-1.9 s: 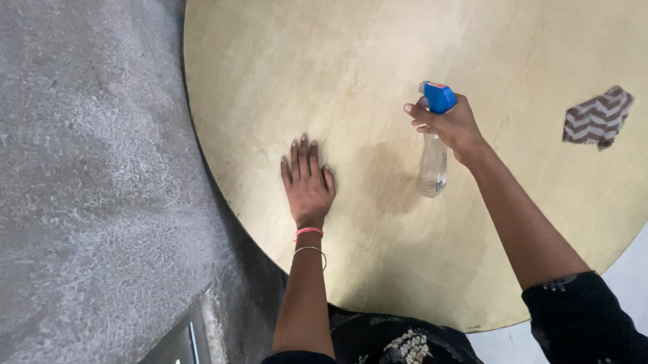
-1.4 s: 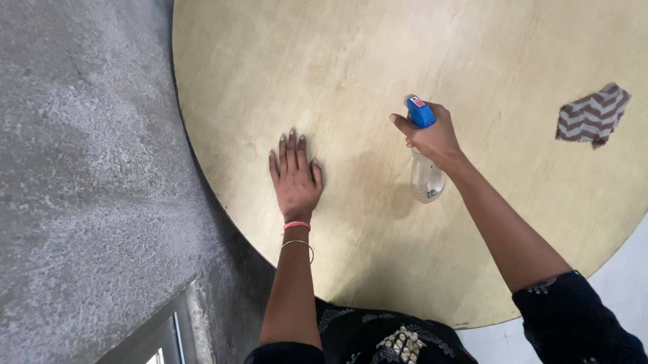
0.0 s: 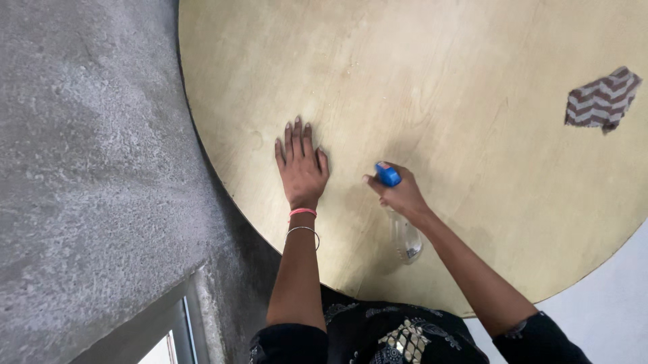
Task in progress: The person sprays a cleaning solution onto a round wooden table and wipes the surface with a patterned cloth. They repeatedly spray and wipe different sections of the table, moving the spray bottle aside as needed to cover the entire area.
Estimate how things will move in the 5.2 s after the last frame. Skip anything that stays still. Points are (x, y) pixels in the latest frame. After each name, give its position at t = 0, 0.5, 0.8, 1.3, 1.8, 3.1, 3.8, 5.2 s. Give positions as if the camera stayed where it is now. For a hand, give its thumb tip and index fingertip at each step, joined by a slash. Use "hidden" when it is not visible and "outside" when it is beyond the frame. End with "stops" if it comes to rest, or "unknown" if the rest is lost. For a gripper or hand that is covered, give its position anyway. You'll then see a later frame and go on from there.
clear spray bottle with blue nozzle: (400, 217) (444, 192) (393, 158) (397, 92) (434, 183) (491, 201) (570, 196) (485, 192)
left hand: (319, 150)/(306, 124) (311, 151)/(296, 126) (309, 153)/(296, 129) (311, 159)/(297, 134) (306, 156)/(291, 133) (443, 215)/(420, 190) (525, 216)/(509, 195) (447, 226)/(412, 223)
right hand: (366, 178)/(376, 184) (417, 146)/(430, 146) (350, 125)/(364, 115) (364, 41)/(377, 50) (396, 141)/(405, 137) (457, 190)/(478, 187) (547, 196)/(562, 190) (434, 219)/(449, 198)

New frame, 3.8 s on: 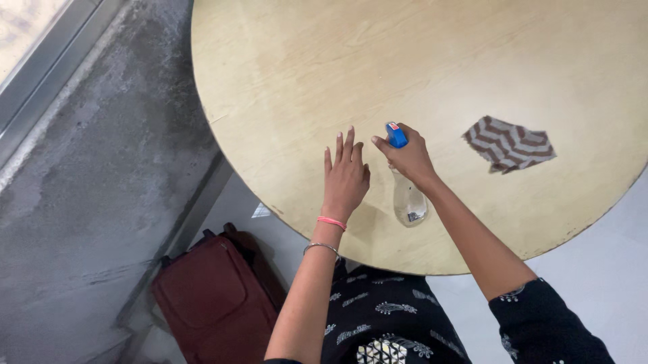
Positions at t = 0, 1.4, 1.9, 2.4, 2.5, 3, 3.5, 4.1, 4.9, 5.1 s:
clear spray bottle with blue nozzle: (405, 180) (355, 151) (362, 135) (456, 104) (473, 91) (510, 70) (492, 81) stops
brown and grey chevron cloth: (508, 145) (508, 145) (508, 145) (508, 145) (508, 145) (508, 145) (479, 170) (426, 180) (409, 96) (383, 139)
left hand: (363, 169)/(359, 143) (306, 142)/(284, 123) (313, 136)/(296, 112) (419, 113)/(413, 81) (435, 111)/(430, 78) (475, 117)/(470, 84) (465, 142)/(457, 114) (390, 168)/(382, 141) (285, 109)/(269, 87) (284, 118)/(272, 93)
right hand: (373, 139)/(387, 147) (295, 120)/(318, 121) (332, 98)/(348, 102) (444, 65)/(469, 67) (467, 52)/(494, 50) (503, 62)/(556, 24) (482, 172)/(477, 150) (421, 196)/(407, 177) (378, 89)/(379, 68) (349, 132)/(351, 110)

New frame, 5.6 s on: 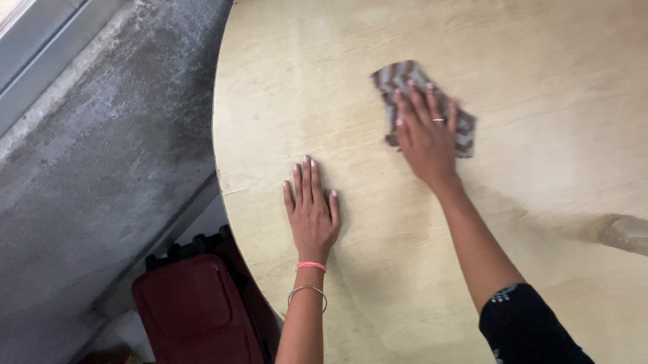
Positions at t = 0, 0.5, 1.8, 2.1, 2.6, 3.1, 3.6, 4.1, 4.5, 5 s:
brown and grey chevron cloth: (422, 111) (393, 206) (367, 118) (445, 128) (354, 178) (423, 131) (337, 154) (322, 103) (328, 145) (389, 37)
left hand: (331, 192)/(311, 162) (330, 190)/(309, 160) (329, 190)/(307, 160) (327, 188)/(308, 160) (329, 192)/(299, 165) (324, 192)/(300, 163) (335, 190)/(301, 165) (359, 114)/(349, 77) (362, 148)/(336, 120) (419, 61)/(421, 22)
right hand: (400, 123)/(400, 94) (371, 224)/(371, 194) (352, 135)/(341, 108) (421, 136)/(429, 106) (341, 198)/(326, 172) (401, 136)/(410, 106) (336, 164)/(322, 141) (391, 165)/(400, 134) (395, 149)/(409, 122) (406, 131)/(424, 108)

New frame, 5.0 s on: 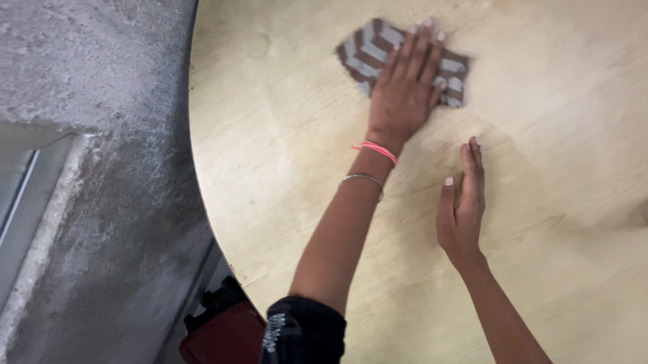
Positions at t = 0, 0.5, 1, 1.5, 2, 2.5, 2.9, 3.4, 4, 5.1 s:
brown and grey chevron cloth: (401, 67) (408, 135) (401, 3) (384, 117) outside (357, 165) (307, 69) (359, 237) (278, 216) (318, 295)
left hand: (442, 81)/(435, 33) (450, 153)/(450, 109) (450, 8)/outside (433, 139)/(431, 92) outside (402, 168)/(382, 126) (337, 68)/(328, 26) (400, 234)/(376, 201) (305, 207)/(274, 184) (340, 276)/(301, 270)
right hand: (451, 178)/(466, 145) (456, 166)/(476, 133) (439, 162)/(463, 128) (439, 149)/(456, 116) (438, 144)/(461, 107) (456, 132)/(465, 96) (452, 132)/(460, 98) (450, 127)/(456, 95) (460, 121)/(446, 107) (445, 175)/(435, 161)

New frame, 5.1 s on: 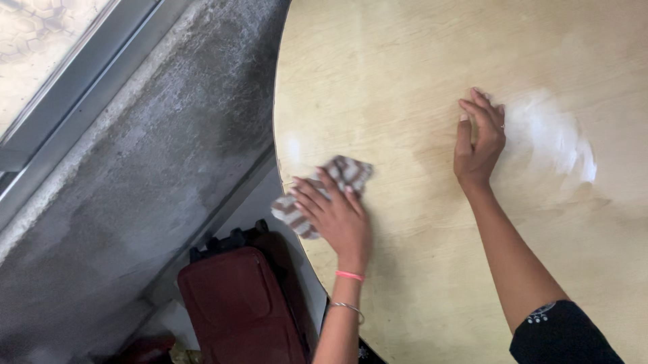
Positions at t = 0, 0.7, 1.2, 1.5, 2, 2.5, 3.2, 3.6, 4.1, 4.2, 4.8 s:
brown and grey chevron cloth: (322, 195) (342, 204) (493, 241) (456, 194) (445, 198) (553, 236) (577, 92) (586, 250) (485, 116) (507, 81) (569, 209)
left hand: (346, 186)/(316, 166) (367, 197)/(336, 175) (540, 257)/(526, 218) (492, 206)/(475, 170) (401, 231)/(393, 204) (433, 227)/(420, 196) (435, 224)/(418, 190) (436, 224)/(423, 190) (431, 218)/(424, 185) stops
right hand: (465, 117)/(460, 104) (496, 214)/(485, 200) (525, 223)/(534, 192) (526, 242)/(533, 204) (417, 227)/(404, 200) (520, 244)/(542, 216) (547, 100)/(560, 66) (548, 245)/(577, 224) (460, 133)/(461, 104) (478, 97)/(481, 65) (533, 211)/(563, 189)

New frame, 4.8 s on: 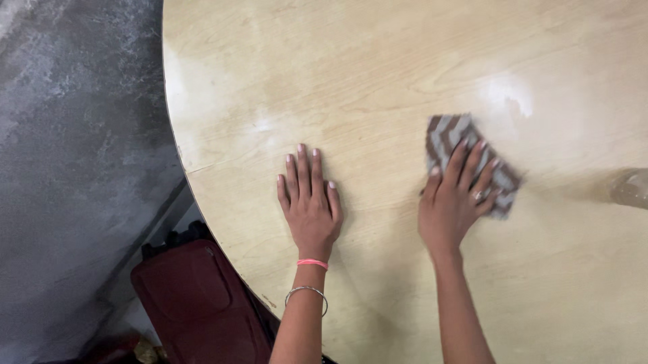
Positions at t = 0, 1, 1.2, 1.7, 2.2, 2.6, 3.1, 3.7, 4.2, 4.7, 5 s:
brown and grey chevron cloth: (469, 165) (426, 244) (333, 235) (318, 101) (239, 195) (348, 158) (249, 216) (374, 152) (336, 271) (459, 169) (390, 249)
left hand: (328, 183)/(313, 149) (328, 195)/(303, 161) (289, 208)/(278, 174) (187, 190)/(167, 165) (135, 200)/(158, 166) (155, 196)/(163, 153) (139, 195)/(137, 155) (230, 254)/(206, 225) (263, 251)/(234, 222) (282, 244)/(253, 218) (291, 240)/(259, 217)
right hand: (435, 171)/(463, 145) (397, 239)/(426, 221) (299, 253)/(312, 219) (298, 108)/(302, 72) (221, 227)/(206, 200) (328, 169)/(338, 138) (225, 248)/(211, 222) (347, 168)/(352, 131) (311, 298)/(299, 272) (422, 175)/(439, 143) (363, 272)/(357, 242)

